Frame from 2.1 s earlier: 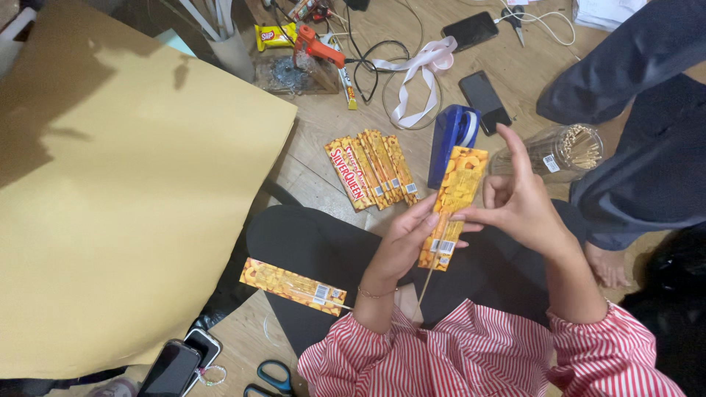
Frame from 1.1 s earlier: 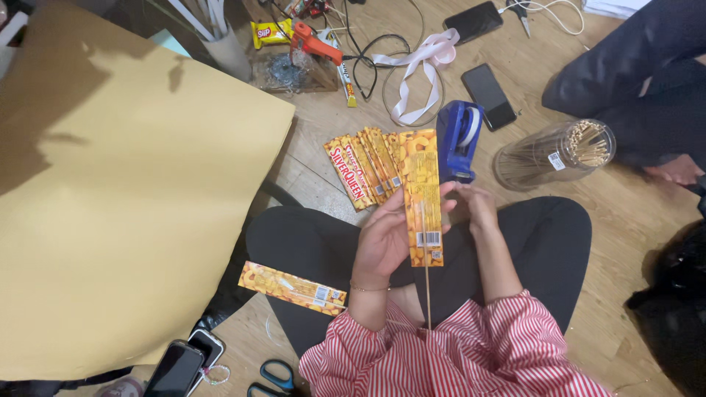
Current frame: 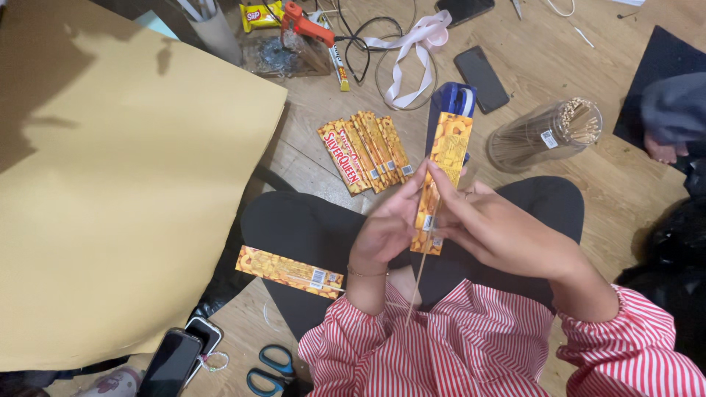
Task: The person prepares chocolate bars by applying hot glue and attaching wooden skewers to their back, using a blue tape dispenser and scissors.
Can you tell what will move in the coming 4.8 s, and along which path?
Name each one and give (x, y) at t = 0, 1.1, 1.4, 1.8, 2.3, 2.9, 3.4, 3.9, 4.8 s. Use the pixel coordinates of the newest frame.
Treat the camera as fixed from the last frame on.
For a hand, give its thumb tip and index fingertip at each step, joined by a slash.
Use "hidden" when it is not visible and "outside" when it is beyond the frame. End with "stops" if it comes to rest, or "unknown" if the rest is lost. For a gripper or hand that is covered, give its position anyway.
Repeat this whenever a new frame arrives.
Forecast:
yellow SilverQueen chocolate bar on skewer: (441, 183) (433, 176) (423, 173) (399, 159) (449, 137) (475, 139) (474, 145) outside (556, 175)
left hand: (419, 236)/(434, 166) (430, 245)/(424, 159) (429, 239)/(418, 154) (419, 217)/(384, 150) (425, 229)/(376, 146) (420, 208)/(402, 154) (450, 231)/(440, 194) (192, 322)/(193, 340) (342, 301)/(338, 299)
right hand: (439, 240)/(427, 170) (453, 215)/(474, 181) (432, 215)/(460, 195) (418, 261)/(418, 241) (442, 227)/(435, 229) (457, 229)/(448, 226) (462, 232)/(455, 227) (632, 228)/(615, 237) (570, 229)/(569, 230)

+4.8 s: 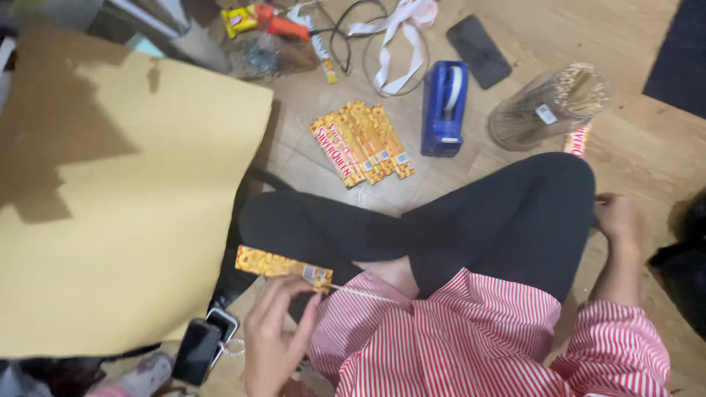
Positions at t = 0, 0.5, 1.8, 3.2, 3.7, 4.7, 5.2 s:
yellow SilverQueen chocolate bar on skewer: (284, 269) (284, 269) (370, 151) (384, 161) (383, 164) (374, 161) (386, 163)
left hand: (314, 303)/(311, 301) (261, 289)/(274, 291) (345, 160)/(376, 151) (364, 174)/(387, 170) (369, 168)/(386, 172) (359, 168)/(379, 165) (366, 169)/(394, 164)
right hand: (595, 204)/(595, 206) (359, 282)/(349, 261) (457, 134)/(455, 139) (388, 185)/(404, 133) (388, 186)/(394, 137) (442, 128)/(447, 128) (447, 163)/(445, 159)

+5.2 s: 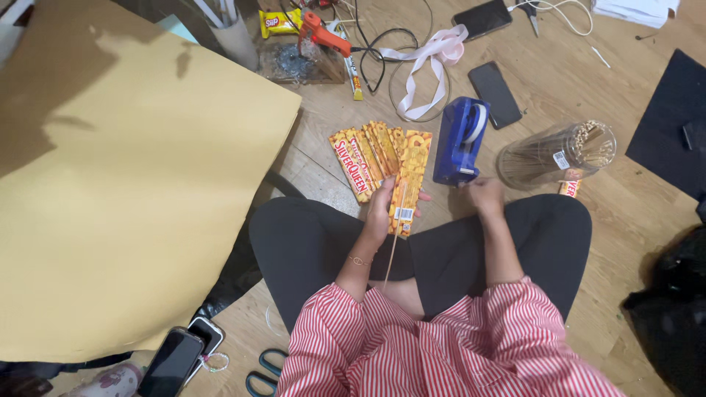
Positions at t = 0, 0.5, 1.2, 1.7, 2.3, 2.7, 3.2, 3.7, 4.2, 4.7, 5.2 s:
yellow SilverQueen chocolate bar on skewer: (409, 183) (417, 187) (422, 189) (421, 188) (423, 186) (424, 188) (502, 171) (429, 186) (417, 176) (403, 177) (397, 176)
left hand: (392, 186)/(417, 186) (401, 190)/(422, 199) (407, 196)/(426, 196) (404, 198)/(425, 188) (396, 189)/(426, 182) (398, 191)/(428, 186) (355, 174)/(364, 197) (418, 201)/(434, 199) (401, 193)/(424, 181) (382, 180)/(410, 170) (380, 181)/(407, 167)
right hand: (458, 191)/(457, 187) (441, 214)/(426, 197) (427, 204)/(414, 155) (421, 200)/(423, 147) (426, 196)/(467, 138) (429, 191)/(430, 180) (508, 175)/(506, 170) (434, 185)/(435, 179) (465, 171)/(460, 153) (471, 176)/(470, 174) (448, 207)/(448, 200)

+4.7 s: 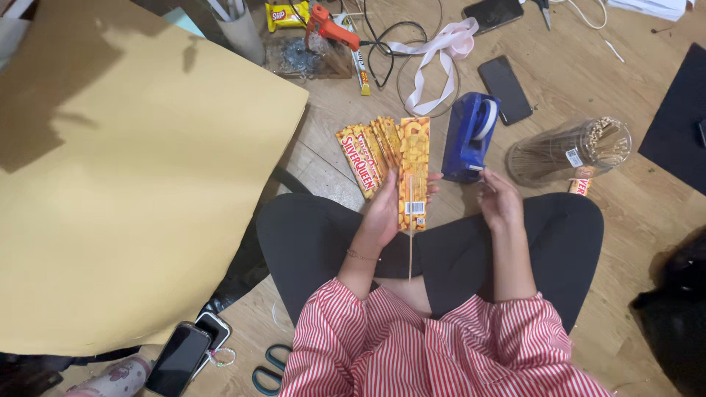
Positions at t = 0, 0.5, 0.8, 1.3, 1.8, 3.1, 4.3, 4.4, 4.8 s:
yellow SilverQueen chocolate bar on skewer: (414, 174) (407, 173) (411, 175) (414, 175) (416, 176) (412, 163) (429, 167) stops
left hand: (392, 177)/(420, 167) (390, 177)/(418, 164) (396, 183)/(420, 165) (418, 210)/(422, 164) (422, 216)/(424, 165) (415, 217)/(408, 154) (424, 219)/(418, 167) (426, 218)/(418, 166) (422, 222)/(422, 163)
right hand: (481, 174)/(481, 172) (457, 205)/(457, 198) (434, 233)/(436, 195) (425, 225)/(432, 183) (431, 223)/(448, 216) (463, 209)/(458, 200) (434, 208)/(416, 167) (434, 207)/(421, 163) (439, 201)/(454, 169)

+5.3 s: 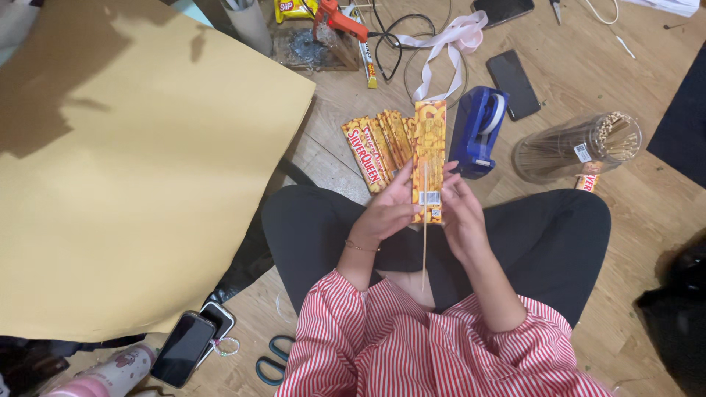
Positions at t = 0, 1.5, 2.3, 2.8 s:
yellow SilverQueen chocolate bar on skewer: (428, 162) outside (619, 201) (625, 195)
left hand: (427, 215)/(428, 155) (425, 200)/(435, 186) (398, 179)/(379, 188) (339, 167)/(325, 148)
right hand: (441, 194)/(438, 181) (649, 252)/(644, 255) (617, 244)/(623, 234) (402, 162)/(420, 149)

